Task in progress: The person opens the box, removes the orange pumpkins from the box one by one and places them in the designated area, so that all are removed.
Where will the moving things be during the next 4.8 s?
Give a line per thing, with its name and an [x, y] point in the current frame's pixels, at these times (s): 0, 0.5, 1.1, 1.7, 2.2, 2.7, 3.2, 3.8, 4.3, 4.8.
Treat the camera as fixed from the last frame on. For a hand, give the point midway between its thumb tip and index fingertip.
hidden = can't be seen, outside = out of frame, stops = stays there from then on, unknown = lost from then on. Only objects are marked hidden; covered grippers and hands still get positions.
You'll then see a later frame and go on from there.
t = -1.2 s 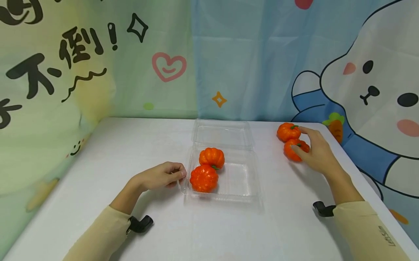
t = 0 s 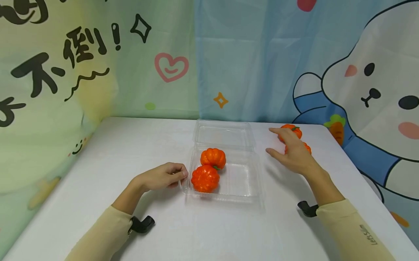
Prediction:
right hand: [271, 140] [262, 142] [251, 144] [241, 148] [234, 151] [227, 156] [223, 158] [221, 161] [222, 163] [226, 162]

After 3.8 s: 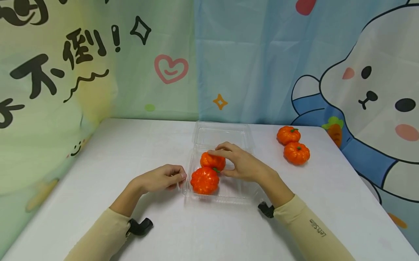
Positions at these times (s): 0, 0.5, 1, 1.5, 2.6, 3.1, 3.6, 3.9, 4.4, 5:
small orange pumpkin: [213, 161] [217, 162] [219, 164] [223, 161] [241, 149] [253, 150] [265, 149] [271, 152] [282, 158] [292, 162]
right hand: [220, 163] [222, 164] [226, 164] [228, 163] [248, 150] [259, 152] [272, 151] [276, 155] [288, 158] [299, 162]

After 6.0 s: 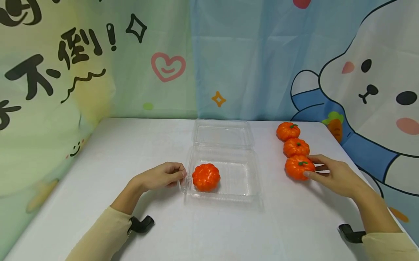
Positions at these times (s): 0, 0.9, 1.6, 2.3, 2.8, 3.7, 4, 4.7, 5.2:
small orange pumpkin: [206, 177] [206, 177] [206, 177] [206, 177] [206, 177] [206, 177] [206, 177] [212, 176] [218, 168]
right hand: [307, 165] [306, 160] [282, 155] [263, 152] [247, 150] [227, 164] [221, 170] [217, 174] [219, 166]

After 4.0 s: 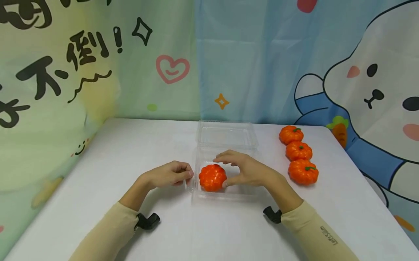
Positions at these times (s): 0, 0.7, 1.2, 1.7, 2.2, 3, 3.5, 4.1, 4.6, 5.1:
small orange pumpkin: [213, 178] [212, 178] [219, 170] [225, 168] [229, 167] [253, 162] [267, 164] [287, 169] [298, 179] [306, 187]
right hand: [223, 172] [218, 176] [220, 168] [224, 167] [230, 167] [254, 163] [268, 166] [287, 169] [297, 177] [304, 186]

